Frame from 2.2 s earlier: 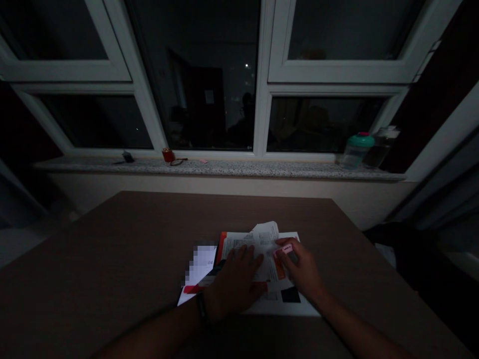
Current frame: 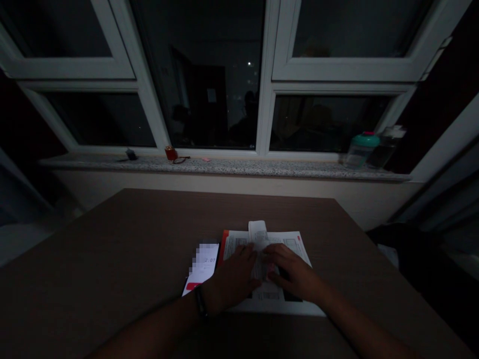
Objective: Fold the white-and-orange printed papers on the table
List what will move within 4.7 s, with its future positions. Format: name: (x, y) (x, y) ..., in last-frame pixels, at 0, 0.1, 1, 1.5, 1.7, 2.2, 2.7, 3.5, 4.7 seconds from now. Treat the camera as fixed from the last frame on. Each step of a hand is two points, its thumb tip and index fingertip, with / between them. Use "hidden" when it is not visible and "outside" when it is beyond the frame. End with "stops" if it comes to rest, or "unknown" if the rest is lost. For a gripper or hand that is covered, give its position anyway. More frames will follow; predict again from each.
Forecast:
right hand: (272, 275)/(262, 264) (271, 275)/(261, 268) (275, 274)/(264, 257) (274, 281)/(261, 255) (274, 282)/(262, 254) (276, 286)/(263, 254) (275, 289)/(262, 254) (275, 289)/(262, 254) (277, 275)/(271, 265)

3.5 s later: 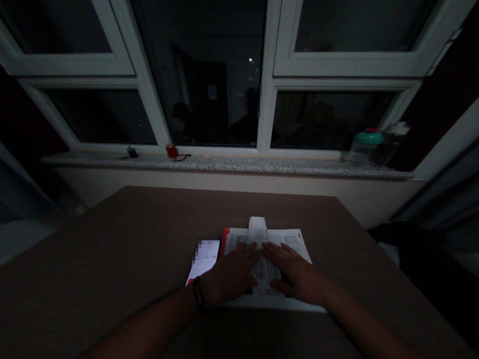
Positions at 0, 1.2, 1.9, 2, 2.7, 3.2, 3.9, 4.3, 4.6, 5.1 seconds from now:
left hand: (254, 284)/(263, 252) (256, 285)/(262, 255) (254, 286)/(261, 256) (255, 287)/(261, 255) (257, 284)/(262, 256) (256, 284)/(261, 256) (255, 284)/(262, 256) (255, 284)/(262, 257) (257, 284)/(261, 259) (258, 284)/(261, 265)
right hand: (275, 285)/(262, 251) (277, 271)/(271, 261) (274, 285)/(267, 263) (274, 281)/(266, 263) (274, 264)/(268, 260) (275, 275)/(272, 265) (275, 275)/(271, 262) (274, 275)/(268, 248) (273, 276)/(267, 251) (271, 273)/(265, 255)

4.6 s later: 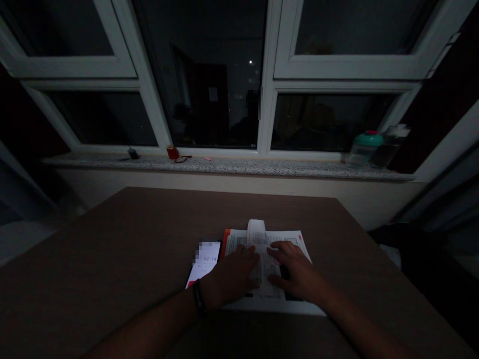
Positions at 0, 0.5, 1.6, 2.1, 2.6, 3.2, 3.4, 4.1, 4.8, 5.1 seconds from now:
white-and-orange printed paper sheet: (261, 259) (261, 261) (258, 261) (257, 260) (254, 259) (243, 255) (243, 253) stops
left hand: (257, 287)/(261, 261) (259, 286)/(261, 267) (261, 285)/(264, 270) (260, 286)/(268, 263) (265, 285)/(269, 258) (260, 281)/(266, 267) (260, 278)/(266, 267) (253, 271)/(264, 270) (253, 265)/(256, 270) (255, 259)/(262, 259)
right hand: (274, 279)/(267, 253) (271, 275)/(265, 257) (272, 273)/(264, 255) (271, 265)/(265, 245) (270, 264)/(266, 246) (270, 269)/(263, 254) (272, 264)/(266, 248) (273, 270)/(265, 253) (270, 268)/(269, 267) (271, 265)/(270, 265)

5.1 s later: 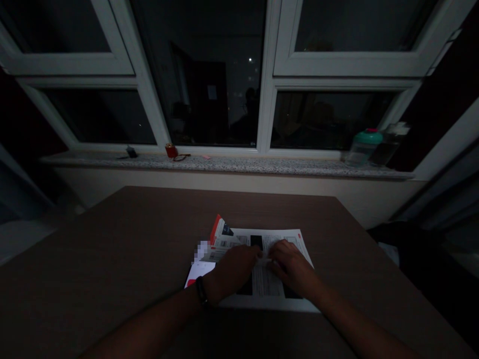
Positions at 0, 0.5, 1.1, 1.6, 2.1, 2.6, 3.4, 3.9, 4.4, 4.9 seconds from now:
white-and-orange printed paper sheet: (241, 249) (241, 249) (241, 249) (241, 250) (242, 250) (242, 249) (246, 252) (251, 258) (254, 263) (254, 263)
left hand: (255, 258)/(262, 257) (255, 257)/(261, 258) (256, 258)/(260, 261) (256, 259)/(261, 263) (258, 263)/(261, 266) (259, 265)/(259, 268) (252, 265)/(264, 256) (258, 269)/(265, 254) (262, 275)/(270, 255) (261, 275)/(269, 256)
right hand: (271, 264)/(269, 264) (272, 262)/(267, 258) (272, 260)/(270, 261) (274, 263)/(271, 263) (273, 260)/(271, 260) (273, 260)/(271, 262) (278, 258)/(286, 258) (275, 262)/(280, 260) (274, 260)/(273, 250) (273, 262)/(277, 258)

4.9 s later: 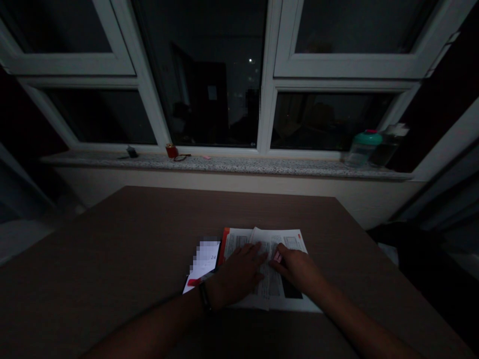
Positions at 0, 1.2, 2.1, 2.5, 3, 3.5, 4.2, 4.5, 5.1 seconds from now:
small pink paper cutter: (277, 257) (275, 254) (275, 260) (275, 261) (274, 265) (274, 268) (275, 273) (275, 265) (275, 262)
left hand: (261, 276)/(269, 256) (263, 278)/(267, 255) (261, 271)/(265, 251) (259, 272)/(267, 254) (259, 288)/(271, 256) stops
right hand: (273, 262)/(277, 259) (271, 258)/(275, 256) (271, 268)/(275, 264) (271, 269)/(275, 266) (271, 275)/(275, 271) (272, 276)/(277, 273) (273, 285)/(276, 276) (272, 273)/(275, 270) (270, 269)/(275, 267)

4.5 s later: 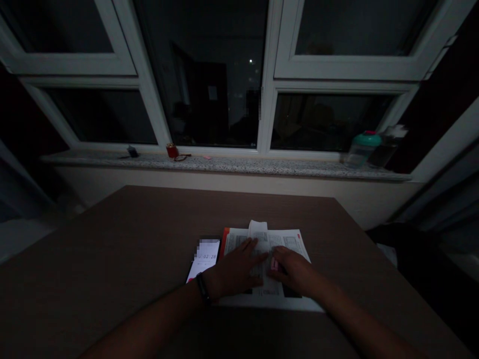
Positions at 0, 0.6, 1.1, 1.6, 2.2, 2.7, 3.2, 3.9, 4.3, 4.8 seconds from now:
small pink paper cutter: (275, 264) (275, 262) (275, 267) (274, 274) (274, 263) (276, 256) (273, 263) (270, 258) (272, 264) (274, 252)
left hand: (261, 287)/(269, 256) (261, 286)/(269, 255) (254, 288)/(267, 256) (253, 292)/(267, 258) (255, 284)/(267, 258) (262, 284)/(268, 260) (265, 283)/(267, 266) (266, 289)/(269, 263) (267, 289)/(270, 266) (265, 287)/(270, 256)
right hand: (271, 272)/(274, 270) (269, 269)/(274, 266) (271, 277)/(275, 272) (271, 287)/(275, 279) (271, 272)/(275, 268) (270, 260)/(277, 262) (271, 269)/(274, 268) (271, 264)/(269, 263) (272, 271)/(272, 271) (272, 257)/(274, 258)

